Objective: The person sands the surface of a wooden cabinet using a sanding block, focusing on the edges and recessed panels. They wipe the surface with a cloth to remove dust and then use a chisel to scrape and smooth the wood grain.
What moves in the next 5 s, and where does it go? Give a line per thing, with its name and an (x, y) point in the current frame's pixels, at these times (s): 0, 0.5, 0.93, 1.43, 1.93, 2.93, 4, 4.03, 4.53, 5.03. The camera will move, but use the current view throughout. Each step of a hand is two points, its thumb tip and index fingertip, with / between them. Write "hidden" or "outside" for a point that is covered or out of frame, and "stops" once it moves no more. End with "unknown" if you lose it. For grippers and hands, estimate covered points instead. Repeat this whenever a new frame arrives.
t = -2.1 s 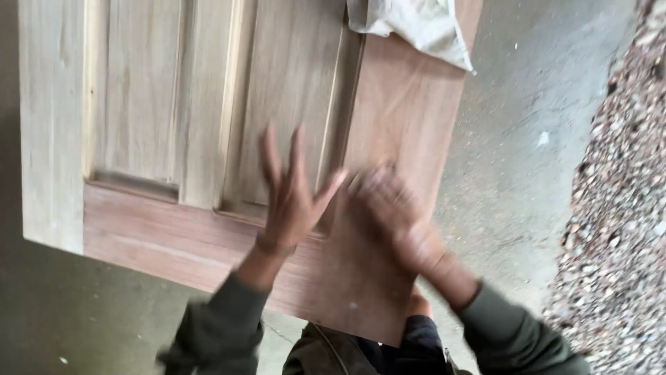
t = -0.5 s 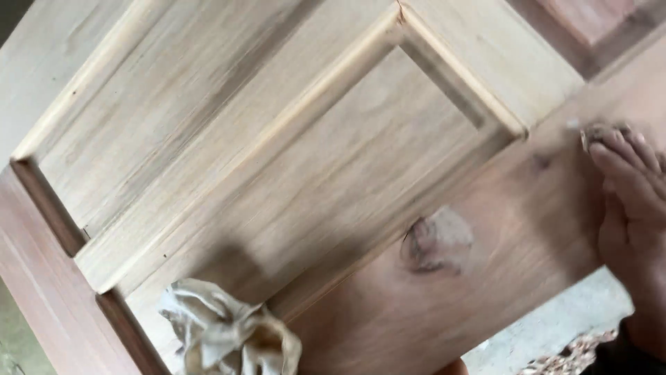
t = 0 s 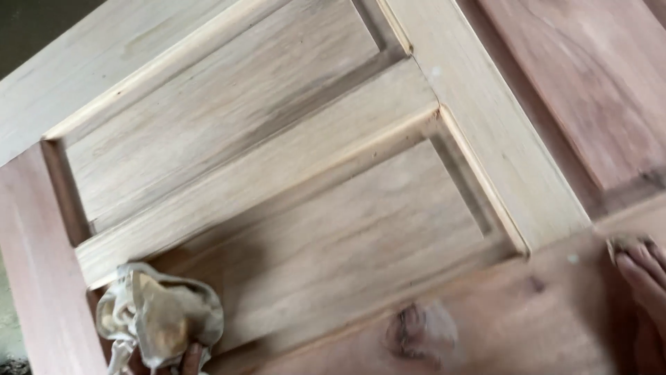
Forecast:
crumpled off-white cloth: hidden (213, 252) (399, 173) (431, 207) (507, 204) (617, 184) (469, 190) (469, 189) (467, 201) (467, 195)
small folded sandpaper pad: (624, 246) outside outside outside outside outside outside outside outside outside
right hand: (647, 306)/(625, 261) (521, 270)/(506, 252) outside outside outside outside outside outside outside outside

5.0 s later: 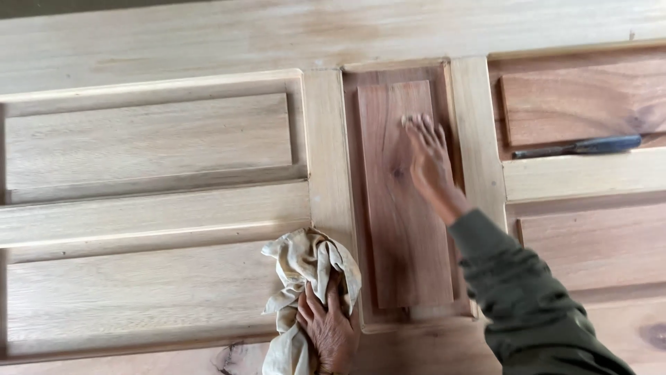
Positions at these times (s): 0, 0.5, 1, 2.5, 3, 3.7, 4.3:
small folded sandpaper pad: (412, 121) (405, 120) (397, 110) (372, 78) (363, 83) (363, 83) (375, 91)
right hand: (425, 139)/(408, 113) (419, 144)/(401, 118) (410, 133)/(394, 107) (383, 99)/(369, 79) (382, 106)/(362, 82) (381, 106)/(361, 83) (394, 123)/(373, 90)

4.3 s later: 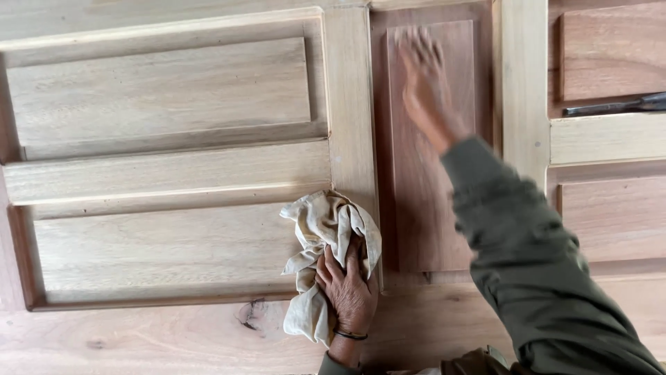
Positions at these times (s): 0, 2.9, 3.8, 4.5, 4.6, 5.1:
small folded sandpaper pad: (406, 36) (401, 17) (479, 182) (485, 55) (485, 37) (483, 76)
left hand: (370, 269)/(353, 241) (357, 251)/(356, 242) (359, 267)/(351, 239) (362, 275)/(351, 243) stops
right hand: (425, 76)/(404, 35) (415, 46)/(400, 20) (489, 209)/(478, 186) (477, 39)/(480, 2) (489, 77)/(482, 39) (492, 111)/(478, 78)

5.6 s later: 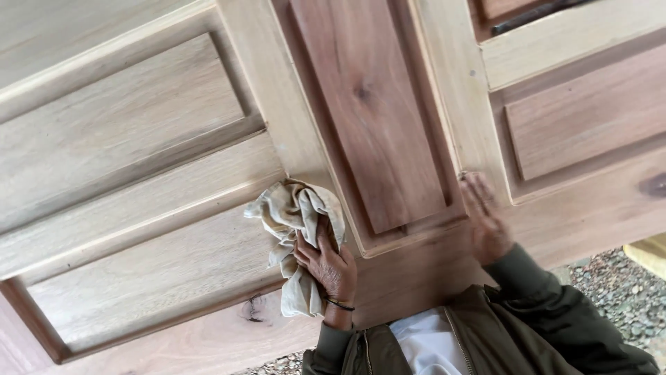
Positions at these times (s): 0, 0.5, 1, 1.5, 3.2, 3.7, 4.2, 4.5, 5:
crumpled off-white cloth: (293, 221) (305, 227) (393, 193) (491, 190) outside (428, 126) (445, 137) (403, 270) outside
small folded sandpaper pad: (467, 177) (458, 79) (541, 202) outside hidden hidden hidden (539, 222) (326, 283)
left hand: (339, 243)/(320, 223) (323, 250)/(309, 232) (427, 222)/(404, 214) (515, 239)/(496, 205) outside (456, 161)/(446, 164) (473, 223)/(477, 199) (358, 346)/(357, 330) outside
right hand: (478, 211)/(460, 186) (456, 111)/(443, 87) (552, 232)/(538, 208) outside unknown

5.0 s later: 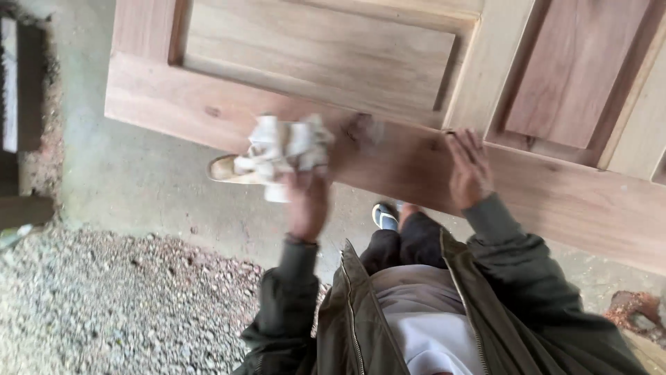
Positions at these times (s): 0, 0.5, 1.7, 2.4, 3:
crumpled off-white cloth: (286, 151) (168, 93) (98, 29) (100, 20) outside
small folded sandpaper pad: (454, 134) (464, 60) hidden hidden (350, 16)
left hand: (330, 176)/(321, 162) (215, 82)/(205, 78) (111, 36)/(111, 27) (112, 38)/(109, 15) outside
right hand: (461, 155)/(454, 134) (450, 83)/(455, 57) (285, 20)/(292, 3) (301, 25)/outside (320, 26)/(341, 4)

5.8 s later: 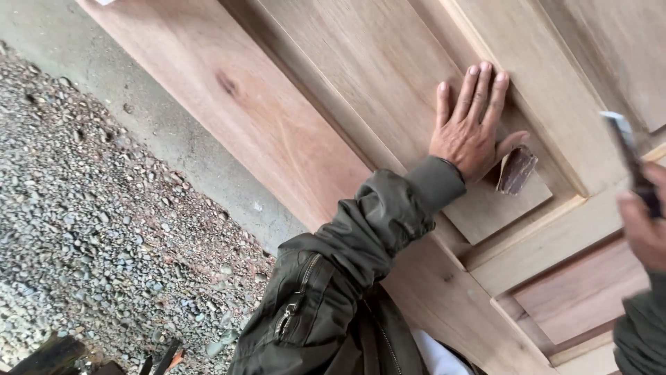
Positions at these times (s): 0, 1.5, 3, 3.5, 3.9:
blue-handled chisel: (637, 172) (512, 84) (499, 62) (488, 45) (484, 43)
left hand: (529, 135)/(504, 77) (522, 115)/(493, 66) (511, 102)/(491, 60) (507, 100)/(488, 59) (502, 99)/(485, 59)
right hand: (627, 194)/(638, 165) (543, 106)/(521, 78) (531, 89)/(511, 57) (505, 70)/(499, 38) (501, 68)/(496, 36)

